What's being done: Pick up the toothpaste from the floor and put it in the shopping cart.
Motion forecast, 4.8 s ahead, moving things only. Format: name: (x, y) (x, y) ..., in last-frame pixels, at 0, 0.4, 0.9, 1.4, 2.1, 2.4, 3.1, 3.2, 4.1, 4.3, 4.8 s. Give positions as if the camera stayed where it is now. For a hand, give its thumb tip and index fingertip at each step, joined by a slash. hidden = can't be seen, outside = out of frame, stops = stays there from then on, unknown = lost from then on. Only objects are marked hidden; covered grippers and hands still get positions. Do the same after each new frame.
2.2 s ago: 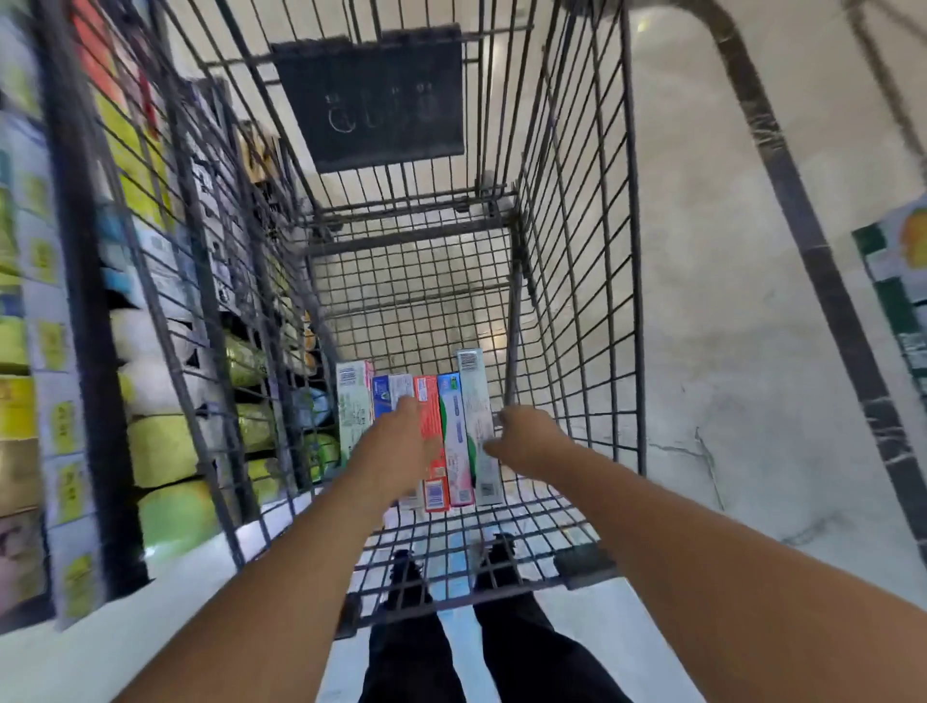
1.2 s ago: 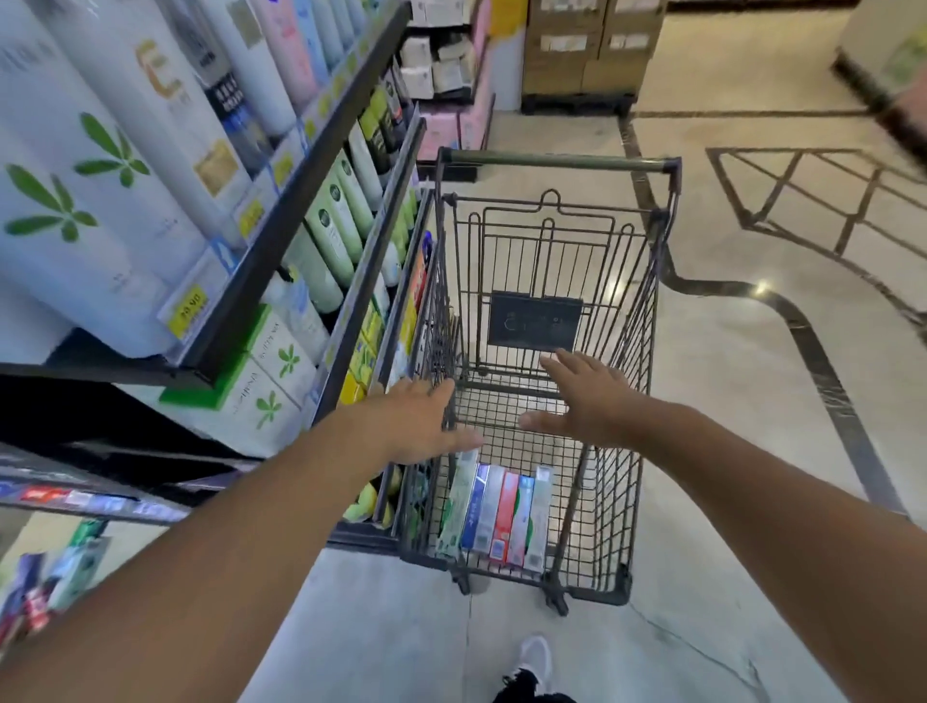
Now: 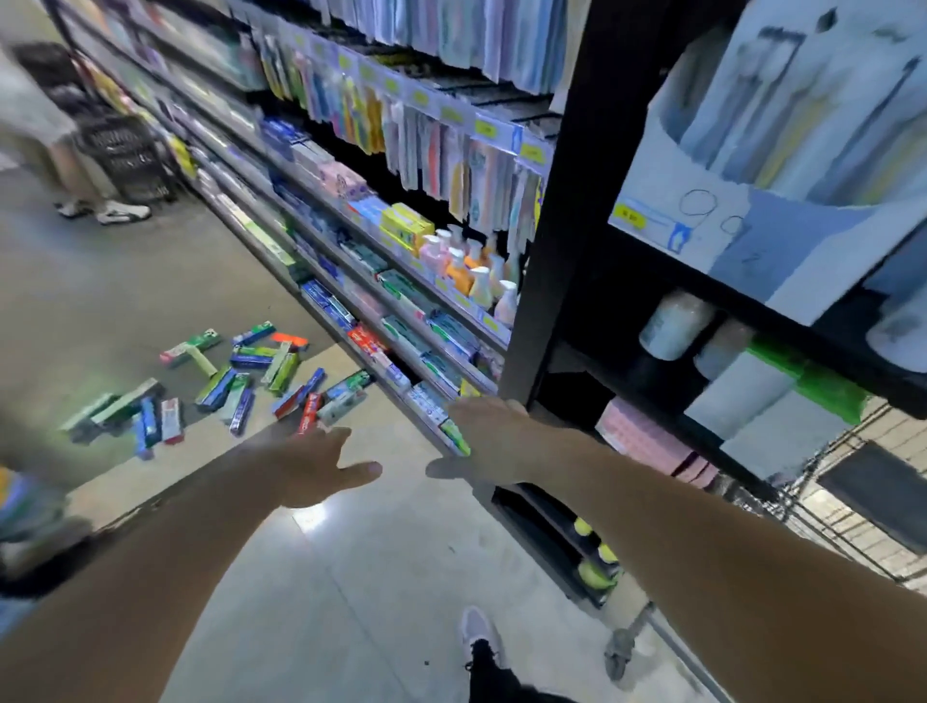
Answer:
dark blue toothpaste box: (240, 410) (240, 410) (240, 410) (240, 410) (240, 410) (240, 410) (240, 410) (240, 410) (246, 406) (240, 388) (232, 379)
left hand: (392, 466)/(351, 425) (261, 397)/(223, 375) (51, 375)/(8, 365) outside (3, 259)/outside (6, 252)/(5, 258) (137, 364)/(130, 373) (149, 382)/(141, 388) (181, 403)/(171, 406) (181, 409)/(170, 415) (183, 413)/(166, 405)
right hand: (426, 469)/(455, 416) (322, 374)/(342, 346) (115, 354)/(145, 322) (41, 316)/(77, 295) (54, 255)/(85, 248) (45, 247)/(84, 245) (181, 356)/(198, 349) (197, 376)/(215, 369) (244, 406)/(255, 406) (240, 385)/(247, 386) (227, 381)/(238, 377)

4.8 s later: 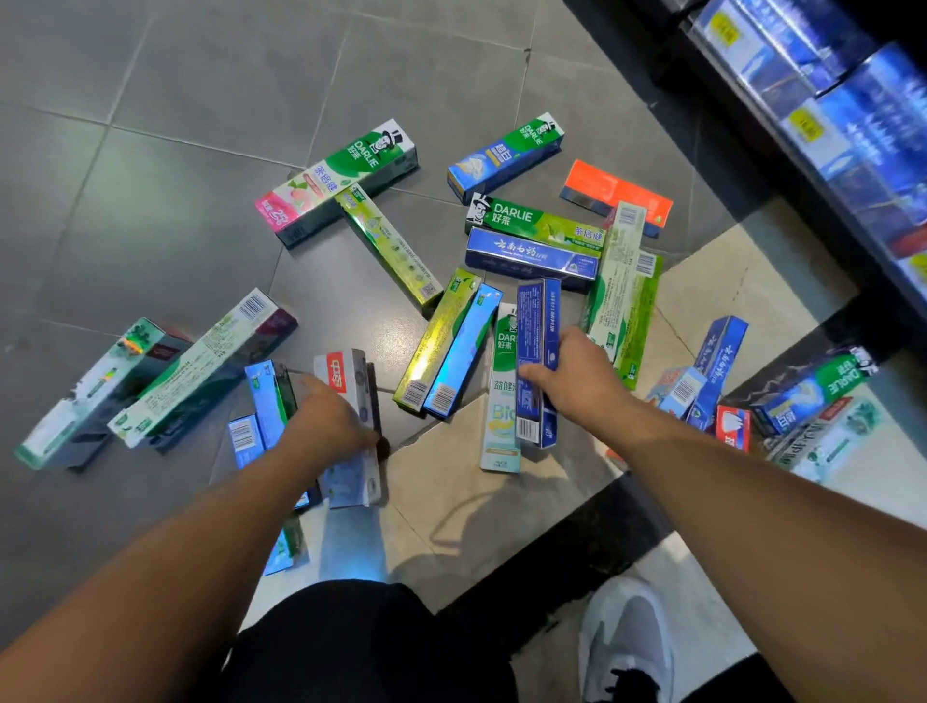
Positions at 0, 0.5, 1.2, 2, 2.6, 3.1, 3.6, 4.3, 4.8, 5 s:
white toothpaste box with red logo: (349, 428) (228, 204) hidden hidden hidden hidden hidden hidden hidden hidden
dark blue toothpaste box: (537, 362) (659, 246) hidden hidden hidden hidden hidden hidden hidden hidden
left hand: (378, 437)/(318, 392) (310, 235)/(172, 117) unknown
right hand: (519, 366)/(541, 346) (603, 270)/(638, 234) unknown

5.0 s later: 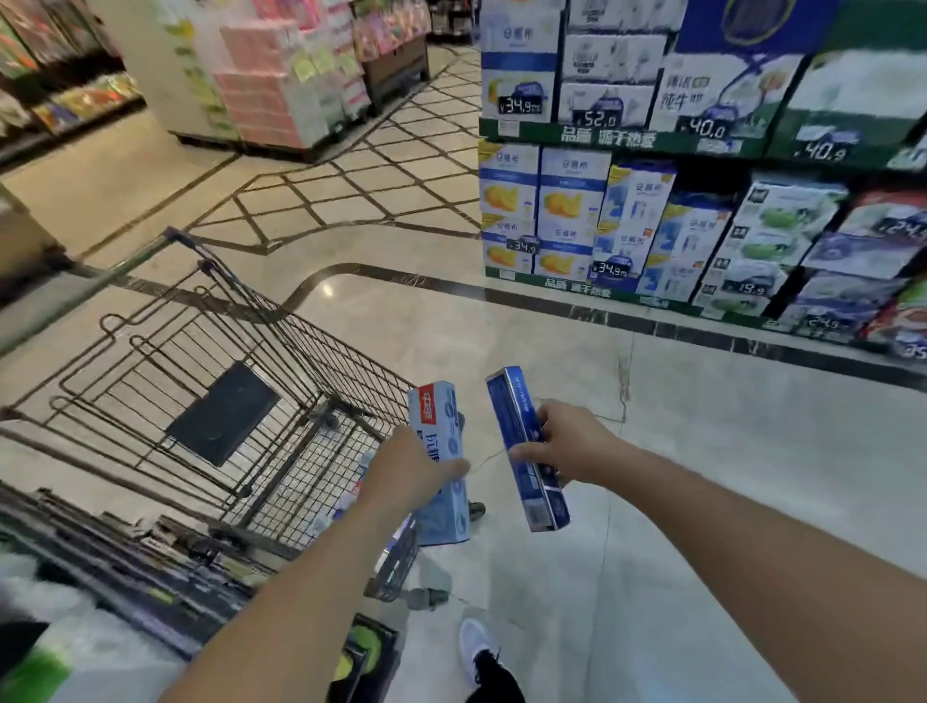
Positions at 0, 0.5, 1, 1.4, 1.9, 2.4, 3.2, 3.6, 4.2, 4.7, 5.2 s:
white toothpaste box with red logo: (439, 461) (332, 416) (363, 437) (399, 445) (401, 449) (407, 461) (407, 461) (407, 461) (407, 461) (407, 461) hidden
dark blue toothpaste box: (527, 448) (398, 379) (376, 406) (397, 419) (399, 429) (417, 442) (416, 452) (416, 452) (416, 452) (416, 452) hidden
left hand: (469, 464)/(435, 455) (352, 402)/(327, 408) (372, 421)/(357, 430) (405, 431)/(396, 446) (399, 457)/(400, 456) (385, 475)/(388, 481) (346, 481)/(346, 498) (291, 432)/(258, 456) (291, 415)/(238, 450) (306, 653)/outside unknown
right hand: (507, 453)/(531, 436) (376, 383)/(394, 365) (373, 406)/(374, 398) (404, 421)/(401, 420) (404, 432)/(404, 424) (409, 439)/(408, 437) (371, 443)/(378, 433) (317, 401)/(332, 382) (315, 391)/(314, 369) (330, 558)/(284, 522) outside

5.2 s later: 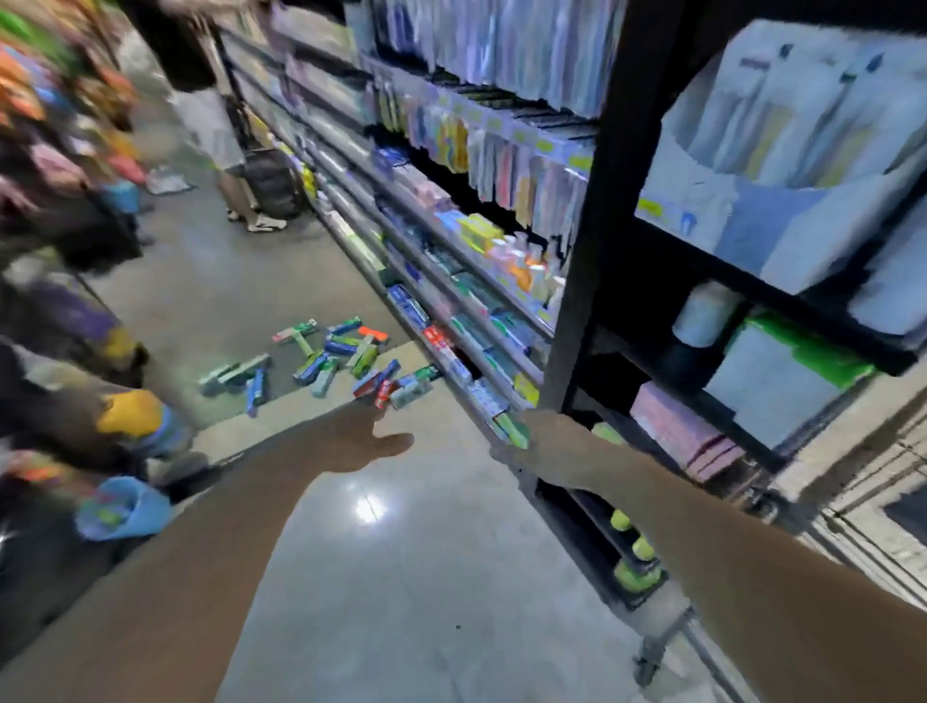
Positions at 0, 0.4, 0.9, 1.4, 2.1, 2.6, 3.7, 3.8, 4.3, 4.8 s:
left hand: (416, 435)/(399, 393) (211, 452)/(192, 440) (230, 359)/(201, 373) (203, 290)/(183, 326) (145, 259)/(131, 273) (153, 242)/(141, 255) (227, 374)/(221, 378) (230, 380)/(225, 382) (235, 384)/(230, 387) (242, 386)/(236, 392)

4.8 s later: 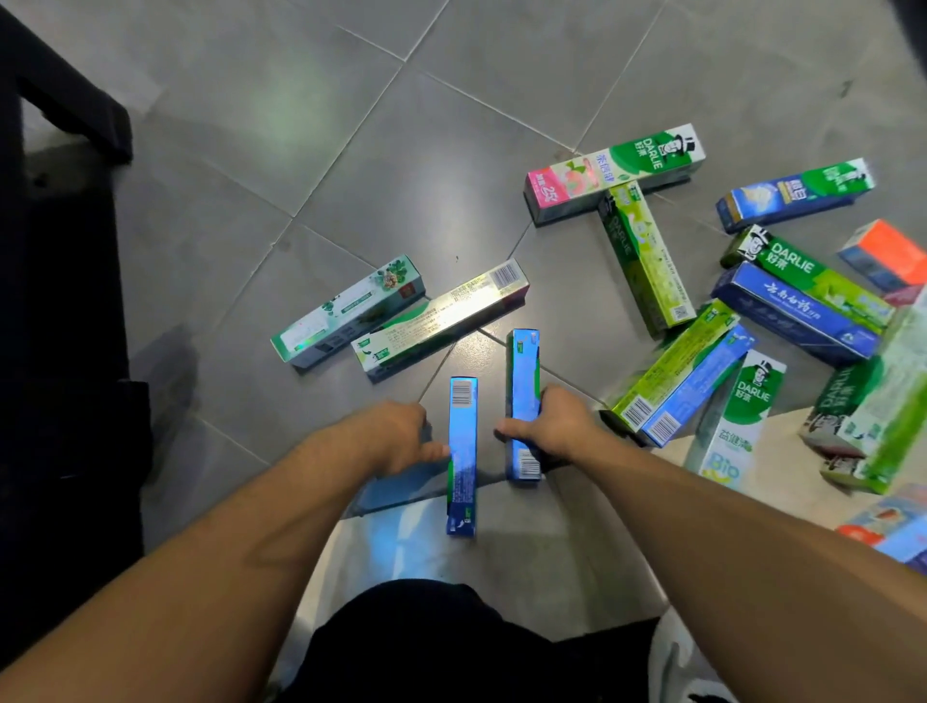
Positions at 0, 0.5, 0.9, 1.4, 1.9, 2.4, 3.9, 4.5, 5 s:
blue and green Darlie toothpaste box: (462, 455) (463, 457) (472, 378) hidden hidden hidden hidden hidden hidden
blue and green Darlie toothpaste box: (524, 404) (565, 394) (610, 363) hidden hidden hidden hidden hidden hidden
left hand: (456, 446)/(421, 423) (507, 456)/(447, 413) (490, 379)/(472, 349) unknown
right hand: (494, 428)/(530, 412) (552, 417)/(565, 403) (597, 389)/(606, 373) unknown

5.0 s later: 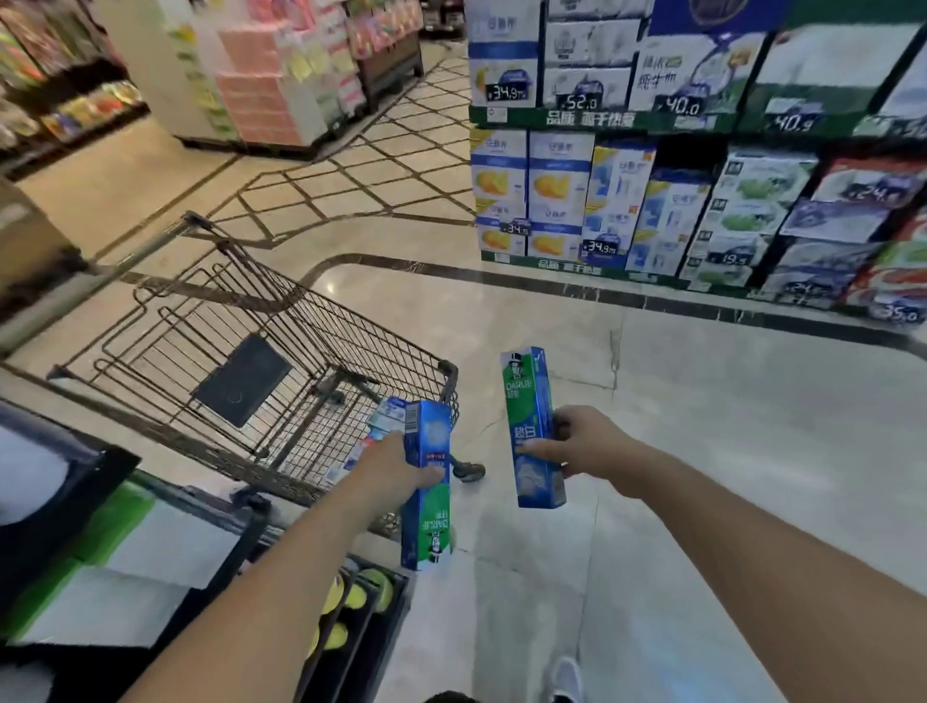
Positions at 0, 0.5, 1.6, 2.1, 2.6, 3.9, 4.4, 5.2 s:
blue and green Darlie toothpaste box: (426, 484) (405, 378) (349, 446) (357, 491) (352, 487) (375, 439) hidden hidden
blue and green Darlie toothpaste box: (533, 426) (480, 342) (371, 407) (367, 466) (364, 467) (383, 419) hidden hidden
left hand: (445, 473)/(430, 459) (414, 366)/(403, 360) (345, 430)/(324, 453) (355, 484)/(336, 500) (356, 475)/(333, 494) (326, 508)/(274, 575) outside unknown
right hand: (520, 446)/(530, 437) (469, 345)/(480, 343) (367, 408)/(373, 403) (366, 469)/(371, 458) (365, 459)/(374, 452) (335, 445)/(285, 437) outside unknown

